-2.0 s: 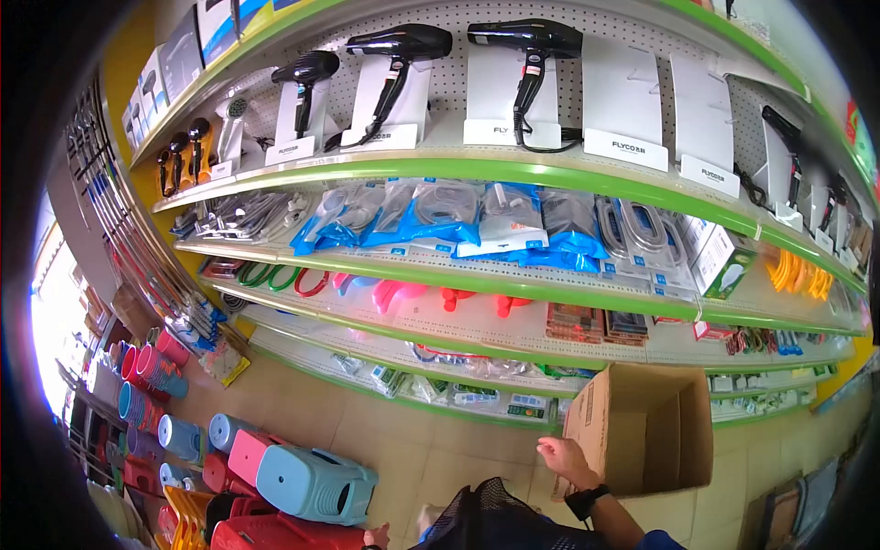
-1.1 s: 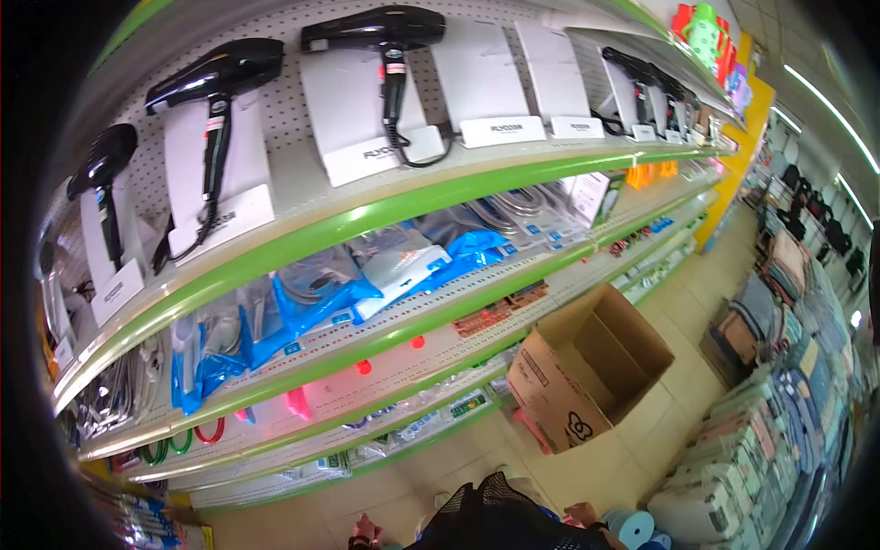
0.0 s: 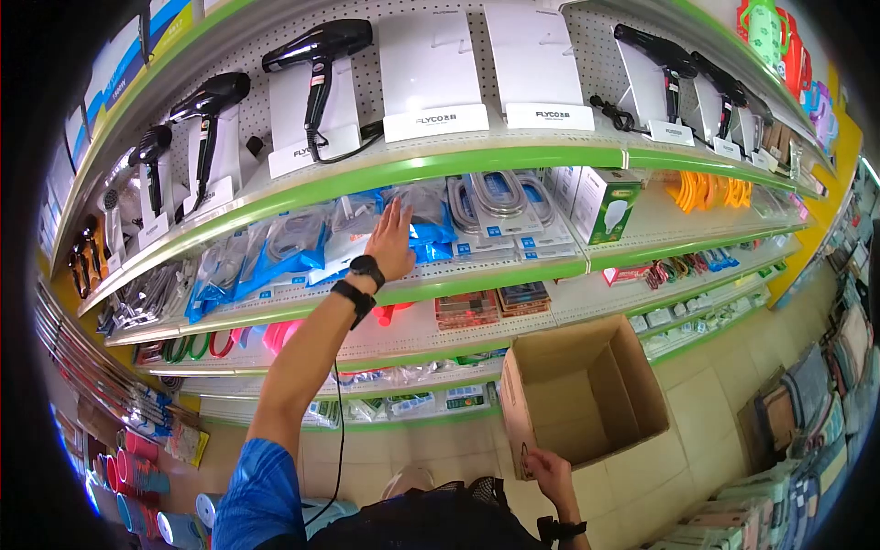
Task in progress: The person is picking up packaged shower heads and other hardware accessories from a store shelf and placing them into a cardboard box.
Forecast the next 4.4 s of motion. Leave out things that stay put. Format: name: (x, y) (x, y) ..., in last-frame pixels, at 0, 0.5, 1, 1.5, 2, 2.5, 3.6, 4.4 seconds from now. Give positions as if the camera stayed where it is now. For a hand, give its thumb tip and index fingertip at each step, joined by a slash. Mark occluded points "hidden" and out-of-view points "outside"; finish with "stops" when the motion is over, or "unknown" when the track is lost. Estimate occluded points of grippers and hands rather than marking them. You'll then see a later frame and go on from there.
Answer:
black shower head and hose pack: (426, 217) (421, 216) (415, 220) (413, 288) (433, 326) (574, 383) (548, 410) (542, 390)
left hand: (410, 248)/(407, 205) (410, 243)/(413, 210) (383, 244)/(387, 219) (373, 326)/(382, 308) (365, 390)/(379, 342) (419, 368)/(427, 355) (428, 267)/(420, 242) (425, 257)/(420, 241)
right hand: (531, 459)/(531, 452) (547, 456)/(546, 449) (507, 428)/(508, 419) (432, 295)/(416, 288) (444, 357)/(452, 331) (579, 414)/(595, 396) (560, 405)/(556, 409) (579, 360)/(572, 359)

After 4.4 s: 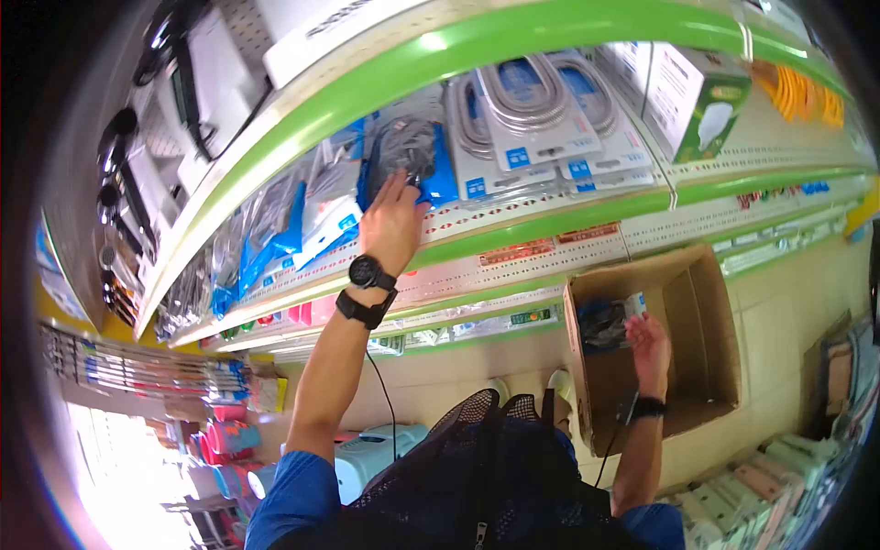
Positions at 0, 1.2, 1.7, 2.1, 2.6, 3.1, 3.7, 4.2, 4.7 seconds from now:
black shower head and hose pack: (408, 154) (410, 253) (423, 298) (481, 337) (654, 350) (645, 359) (618, 320) stops
left hand: (424, 207)/(413, 186) (428, 340)/(427, 326) (384, 333)/(396, 304) (397, 311)/(415, 282) (477, 331)/(496, 328) (494, 375)/(501, 369) (479, 393)/(484, 381) (355, 262)/(309, 224) (335, 222)/(336, 191)
right hand: (652, 319)/(644, 313) (465, 248)/(443, 243) (443, 351)/(442, 308) (503, 368)/(522, 322) (657, 381)/(665, 358) (652, 364)/(650, 365) (607, 344)/(613, 343) (640, 332)/(634, 329) (610, 346)/(606, 342)

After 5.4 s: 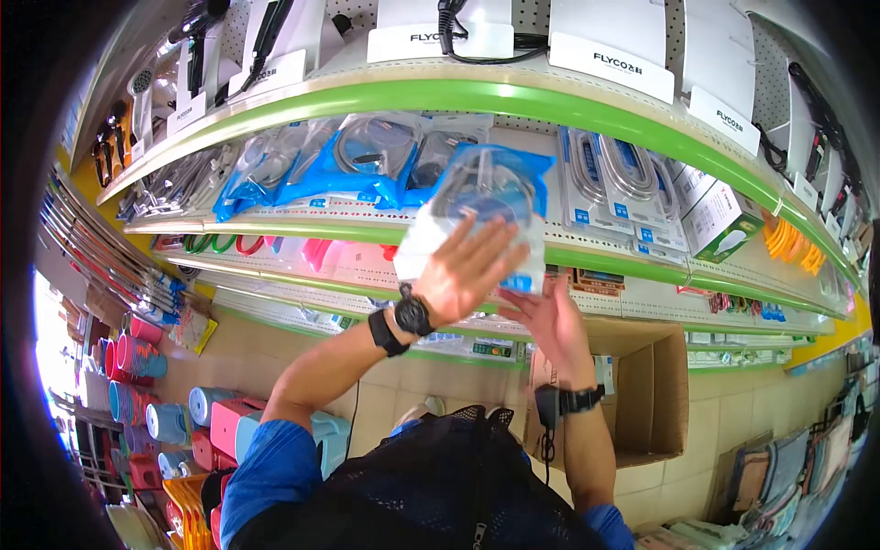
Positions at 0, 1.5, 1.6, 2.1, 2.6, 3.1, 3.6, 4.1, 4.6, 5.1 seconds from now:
silver shower set in white and blue bag: (481, 217) (614, 412) (602, 411) (583, 414) (578, 411) (595, 408) stops
black shower head and hose pack: (440, 155) (440, 155) (440, 155) (440, 155) (440, 155) (440, 155) (475, 157) (491, 241) (509, 294) (658, 403)
left hand: (491, 266)/(523, 242) (461, 193)/(439, 167) (456, 192)/(436, 167) (455, 194)/(436, 169) (445, 193)/(431, 167) (471, 206)/(483, 180) (473, 181)/(494, 159) (491, 340)/(516, 313) (471, 333)/(468, 322) (476, 380)/(477, 368)
right hand: (561, 275)/(525, 268) (602, 419)/(607, 414) (590, 414)/(594, 411) (568, 425)/(570, 420) (570, 413)/(564, 414) (618, 387)/(613, 385) (592, 357)/(584, 343) (522, 276)/(505, 269) (530, 343)/(532, 318) (650, 422)/(653, 415)

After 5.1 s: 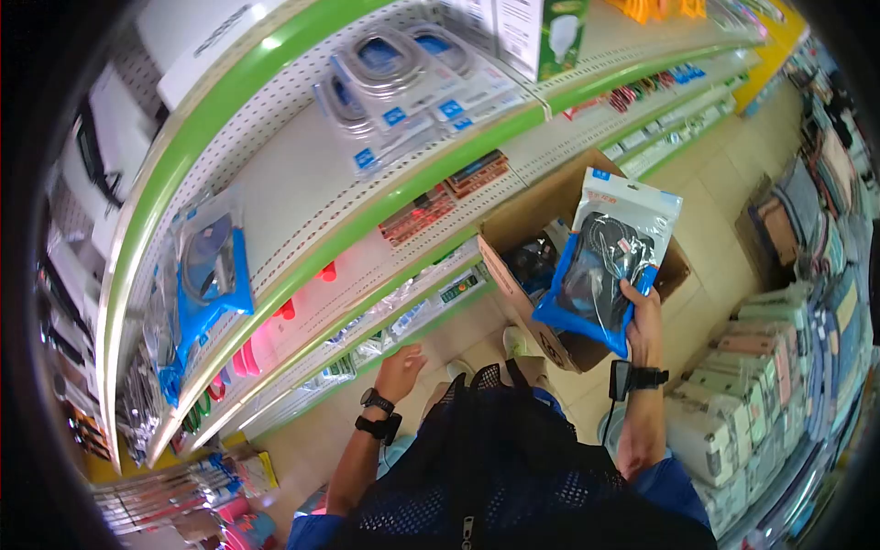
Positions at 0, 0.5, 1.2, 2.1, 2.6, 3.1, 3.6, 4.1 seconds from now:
black shower head and hose pack: (608, 264) (560, 255) (542, 250) stops
chrome shower head and hose pack: (212, 265) (212, 265) (212, 265) (214, 266) (213, 268) (206, 281) (292, 330) (550, 259)
left hand: (425, 360)/(420, 347) (396, 438)/(395, 435) (347, 383)/(339, 377) (197, 294)/(172, 305) (198, 296)/(188, 309) (199, 290)/(206, 286) (301, 385)/(301, 358) (436, 358)/(434, 345)
right hand: (620, 282)/(619, 270) (567, 263)/(567, 259) (534, 277)/(529, 268) (573, 250)/(569, 247) (513, 273)/(511, 263) (490, 282)/(486, 272) (436, 282)/(409, 289) (580, 280)/(578, 257)

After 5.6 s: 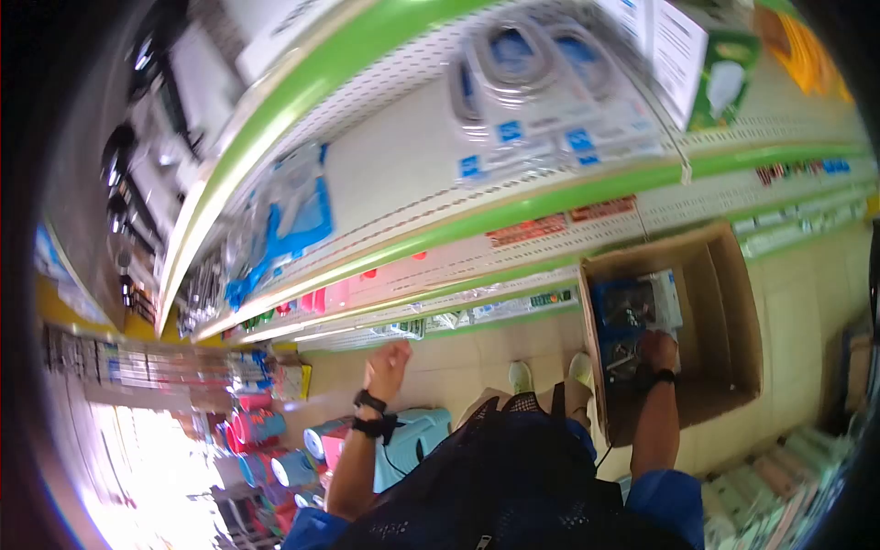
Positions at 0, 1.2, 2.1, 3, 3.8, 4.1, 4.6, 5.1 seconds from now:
shower head in blue and white bag: (300, 203) (292, 206) (406, 344) (657, 334) (633, 303) stops
shower head in blue and white bag: hidden hidden (299, 203) (299, 203) (299, 203) (299, 203) (289, 205) (334, 250)
left hand: (404, 352)/(405, 350) (286, 229)/(287, 239) (398, 411)/(403, 403) (463, 364)/(472, 354) (334, 310)/(323, 293) (293, 261)/(268, 245) (280, 239)/(276, 227) (346, 326)/(344, 313)
right hand: (649, 334)/(645, 334) (606, 352)/(605, 343) (415, 383)/(421, 354) (660, 336)/(660, 333) (637, 320)/(633, 318) (635, 312)/(633, 309) (599, 332)/(599, 324) (456, 321)/(449, 311)

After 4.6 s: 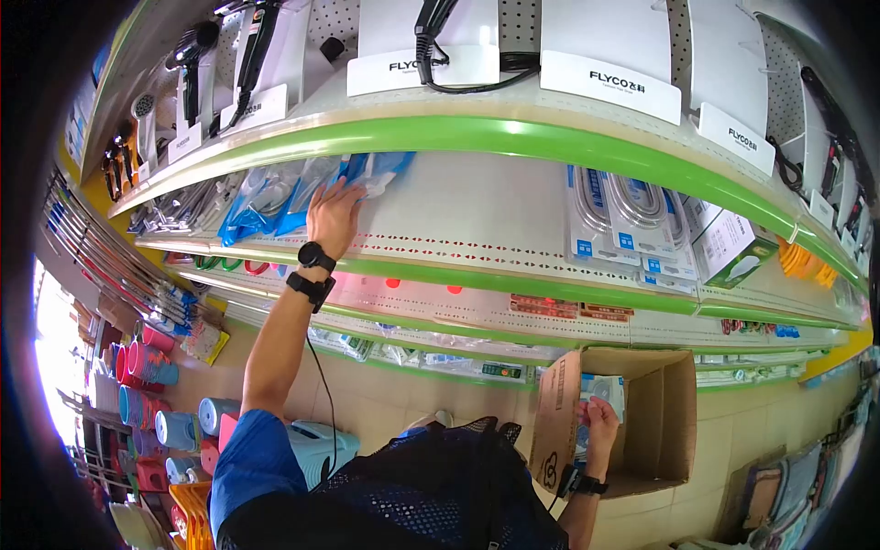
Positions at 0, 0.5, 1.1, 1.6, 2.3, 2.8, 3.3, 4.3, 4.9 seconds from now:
shower head in blue and white bag: (369, 176) (445, 252) (500, 364) (625, 432) (603, 393) (603, 393) (603, 393) (603, 393) hidden
chrome shower head in blue and white bag: (308, 188) (308, 188) (308, 188) (308, 188) (308, 188) (308, 188) (346, 191) (484, 312) (600, 430)
left hand: (357, 204)/(361, 189) (441, 330)/(457, 318) (474, 416)/(475, 410) (485, 404)/(485, 400) (432, 372)/(433, 363) (319, 212)/(310, 187) (340, 224)/(348, 201) (453, 411)/(462, 372) (331, 213)/(316, 190)
right hand: (593, 403)/(590, 399) (535, 360)/(519, 351) (532, 409)/(532, 380) (618, 436)/(615, 435) (577, 401)/(579, 403) (603, 405)/(599, 403) (569, 391)/(568, 382) (492, 324)/(490, 307) (597, 446)/(601, 426)

